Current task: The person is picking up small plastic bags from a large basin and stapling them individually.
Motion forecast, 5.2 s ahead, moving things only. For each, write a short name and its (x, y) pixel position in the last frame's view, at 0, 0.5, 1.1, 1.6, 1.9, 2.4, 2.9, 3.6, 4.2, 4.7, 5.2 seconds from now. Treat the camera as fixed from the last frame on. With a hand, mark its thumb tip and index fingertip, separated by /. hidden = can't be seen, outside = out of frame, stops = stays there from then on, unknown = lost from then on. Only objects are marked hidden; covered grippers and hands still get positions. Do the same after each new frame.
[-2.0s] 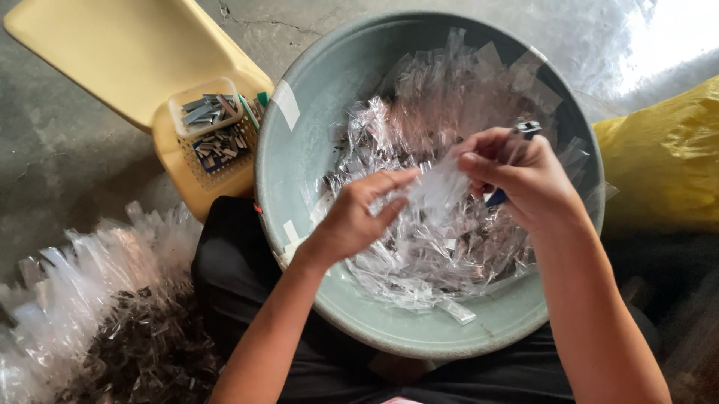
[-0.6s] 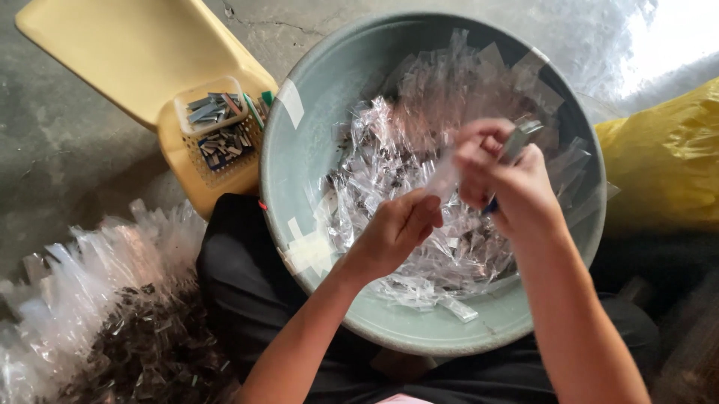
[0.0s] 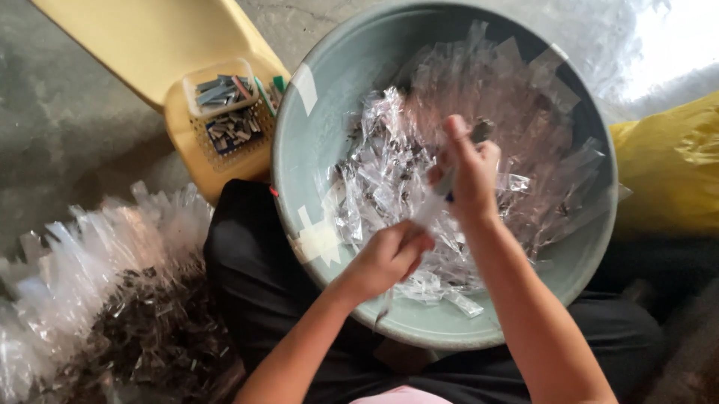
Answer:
metal stapler with blue end: (467, 157) (438, 189) (478, 223) (545, 216) (585, 208) (559, 181) (556, 170) outside outside (603, 196) (576, 185)
bunch of small clear plastic bags: (427, 215) (22, 285) hidden hidden hidden hidden hidden hidden hidden hidden hidden
bunch of small clear plastic bags: hidden hidden hidden (494, 208) (533, 204) (510, 180) (485, 168) (642, 202) (657, 208) (542, 201) (515, 188)
left hand: (424, 238)/(422, 257) (48, 300)/(25, 301) (227, 166)/(228, 155) (380, 179)/(374, 187) (395, 163)/(394, 162) (471, 160)/(465, 132) (471, 171)/(483, 166) (466, 219)/(474, 197) (497, 184)/(507, 188) (521, 174)/(523, 160) (530, 215)/(524, 203)
right hand: (455, 117)/(446, 152) (425, 189)/(423, 198) (456, 226)/(465, 236) (519, 210)/(519, 205) (544, 199)/(544, 192) (514, 168)/(515, 169) (515, 160)/(512, 157) (701, 191)/(698, 195) (713, 211)/outside (565, 193)/(573, 162) (526, 182)/(532, 173)

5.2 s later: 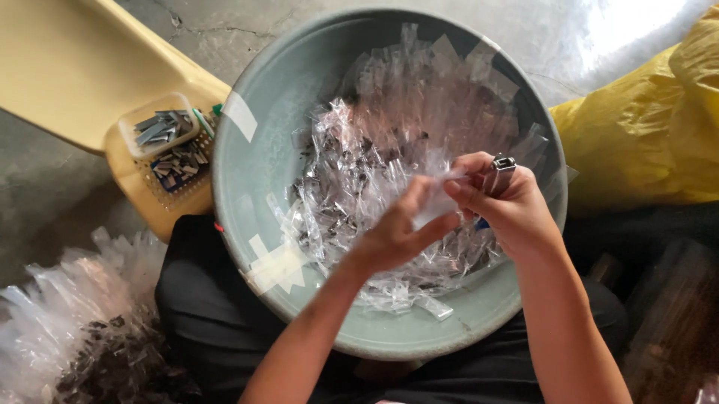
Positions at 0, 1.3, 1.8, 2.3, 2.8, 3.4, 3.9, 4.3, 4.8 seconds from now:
metal stapler with blue end: (495, 185) (473, 193) (401, 229) (415, 223) (473, 185) (457, 190) (453, 178) (461, 177) (408, 177)
bunch of small clear plastic bags: (438, 196) outside (27, 314) hidden hidden hidden hidden hidden hidden
bunch of small clear plastic bags: hidden hidden hidden hidden (431, 180) (409, 188) (415, 174) (394, 190) (376, 214)
left hand: (451, 223)/(450, 209) (41, 344)/(50, 348) (51, 326)/(16, 331) (359, 204)/(338, 207) (364, 160)/(362, 160) (372, 166)/(370, 160) (377, 204)/(380, 183) (347, 174)/(370, 164) (351, 174)/(385, 145)
right hand: (449, 189)/(454, 178) (448, 199)/(451, 192) (388, 236)/(392, 239) (398, 226)/(413, 241) (440, 175)/(445, 170) (420, 182)/(414, 161) (428, 163)/(416, 158) (410, 189)/(416, 177) (369, 199)/(372, 184)

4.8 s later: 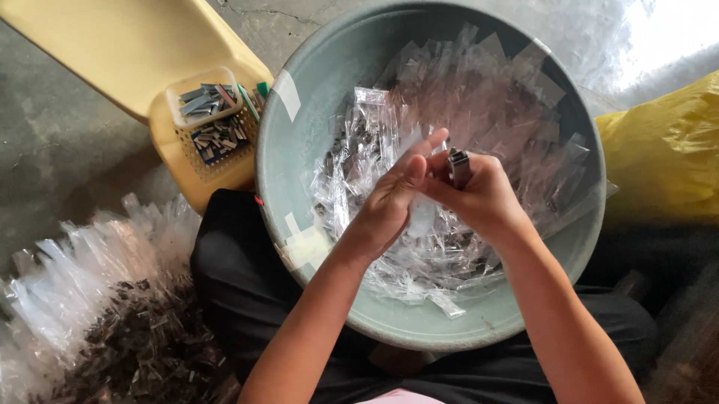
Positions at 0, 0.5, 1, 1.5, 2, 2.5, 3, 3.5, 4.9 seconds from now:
metal stapler with blue end: (458, 169) (506, 158) (540, 161) (615, 179) (661, 181) (559, 172) (537, 163) (535, 171) (457, 171)
bunch of small clear plastic bags: (425, 202) (436, 161) (476, 198) (519, 171) (551, 184) (499, 172) (465, 176) (460, 185) (425, 230)
left hand: (411, 159)/(441, 135) (420, 176)/(443, 147) (466, 242)/(475, 245) (391, 267)/(399, 272) (438, 159)/(417, 152) (469, 157)/(467, 157) (459, 188)/(458, 182) (437, 190)/(451, 182) (423, 258)/(419, 272)
right hand: (417, 188)/(421, 174) (455, 174)/(454, 134) (489, 173)/(491, 171) (555, 178)/(565, 170) (591, 173)/(608, 165) (517, 172)/(513, 159) (488, 165)/(487, 146) (484, 180)/(485, 167) (451, 129)/(447, 169)

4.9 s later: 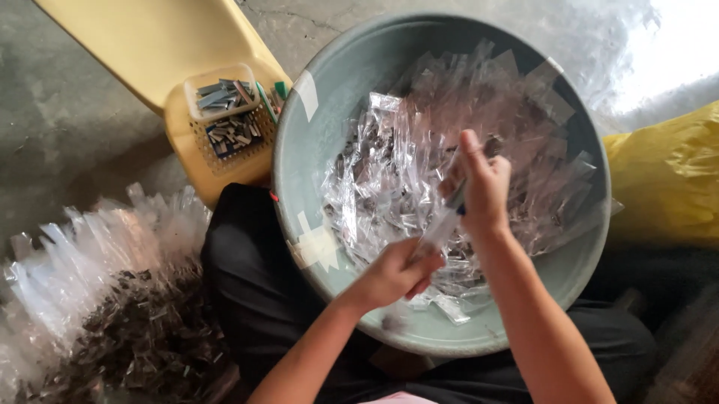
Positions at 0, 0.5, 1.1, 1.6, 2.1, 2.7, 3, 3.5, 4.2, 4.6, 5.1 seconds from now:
metal stapler with blue end: (473, 174) (482, 190) (496, 210) (537, 197) (569, 165) (538, 173) (656, 170) (629, 178) (553, 169) (545, 171) (478, 186)
bunch of small clear plastic bags: (438, 230) (35, 298) hidden hidden hidden hidden hidden hidden hidden hidden hidden
bunch of small clear plastic bags: hidden hidden hidden (493, 188) (512, 159) (483, 188) (529, 191) (538, 171) (494, 172) (475, 197) (441, 168)
left hand: (436, 258)/(431, 271) (71, 304)/(54, 311) (353, 151)/(347, 132) (440, 169)/(437, 171) (473, 190)/(473, 191) (504, 206)/(494, 208) (462, 222)/(460, 210) (429, 155)/(428, 156) (476, 196)/(490, 156) (486, 229)/(488, 175) (436, 189)/(442, 208)
right hand: (470, 133)/(462, 172) (462, 186)/(461, 185) (474, 203)/(473, 199) (505, 184)/(504, 183) (537, 141)/(533, 133) (494, 174)/(496, 164) (602, 155)/(611, 153) (574, 172)/(580, 170) (512, 163)/(511, 151) (490, 183)/(497, 174) (468, 157)/(455, 148)

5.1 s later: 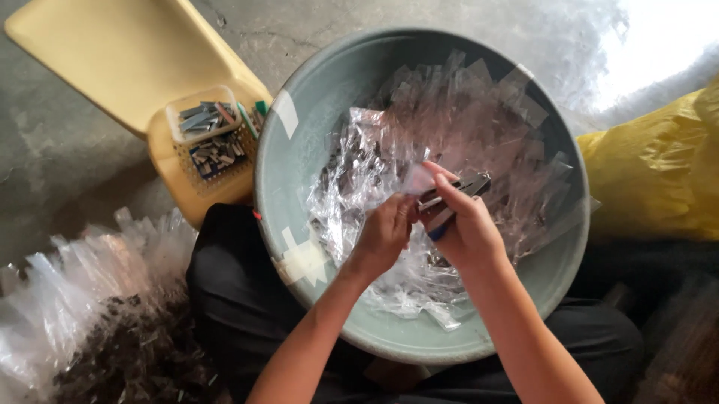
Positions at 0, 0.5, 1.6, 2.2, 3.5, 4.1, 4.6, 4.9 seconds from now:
metal stapler with blue end: (455, 199) (463, 180) (453, 208) (521, 191) (511, 172) (591, 181) (527, 186) (535, 195)
bunch of small clear plastic bags: (418, 183) (413, 239) hidden hidden hidden hidden hidden hidden
bunch of small clear plastic bags: hidden hidden hidden (470, 186) (451, 191) (518, 176) (475, 201) (467, 198)
left hand: (413, 204)/(421, 222) (381, 276)/(379, 288) (389, 156)/(371, 142) (432, 142)/(429, 137) (464, 212)/(473, 219) (403, 188)/(399, 191) (441, 166)/(444, 152) (410, 158)/(422, 149)
right hand: (442, 171)/(431, 162) (465, 136)/(458, 180) (433, 210)/(434, 207) (481, 185)/(485, 178) (465, 176)/(472, 164) (548, 173)/(555, 168) (486, 186)/(487, 168) (489, 191)/(491, 185)

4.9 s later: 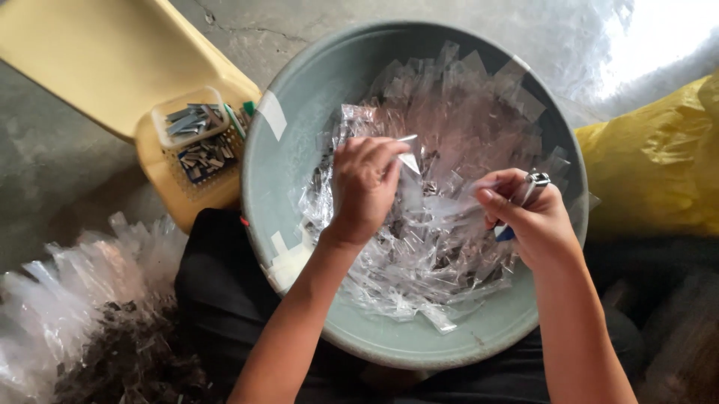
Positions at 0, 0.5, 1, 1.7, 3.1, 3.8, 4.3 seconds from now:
metal stapler with blue end: (525, 199) (502, 201) (492, 177) (488, 179) (405, 236) (490, 199) (530, 188)
bunch of small clear plastic bags: (455, 202) (441, 198) (426, 195) (427, 194) (46, 329) hidden hidden
left hand: (395, 162)/(406, 153) (397, 160)/(407, 164) (409, 207)/(414, 200) (421, 212)/(424, 244) (70, 340)/(34, 352) (389, 160)/(383, 136) (430, 147)/(433, 151)
right hand: (477, 196)/(479, 188) (450, 203)/(453, 173) (452, 168)/(451, 160) (434, 189)/(436, 178) (393, 245)/(400, 233) (473, 184)/(476, 190) (505, 172)/(508, 171)

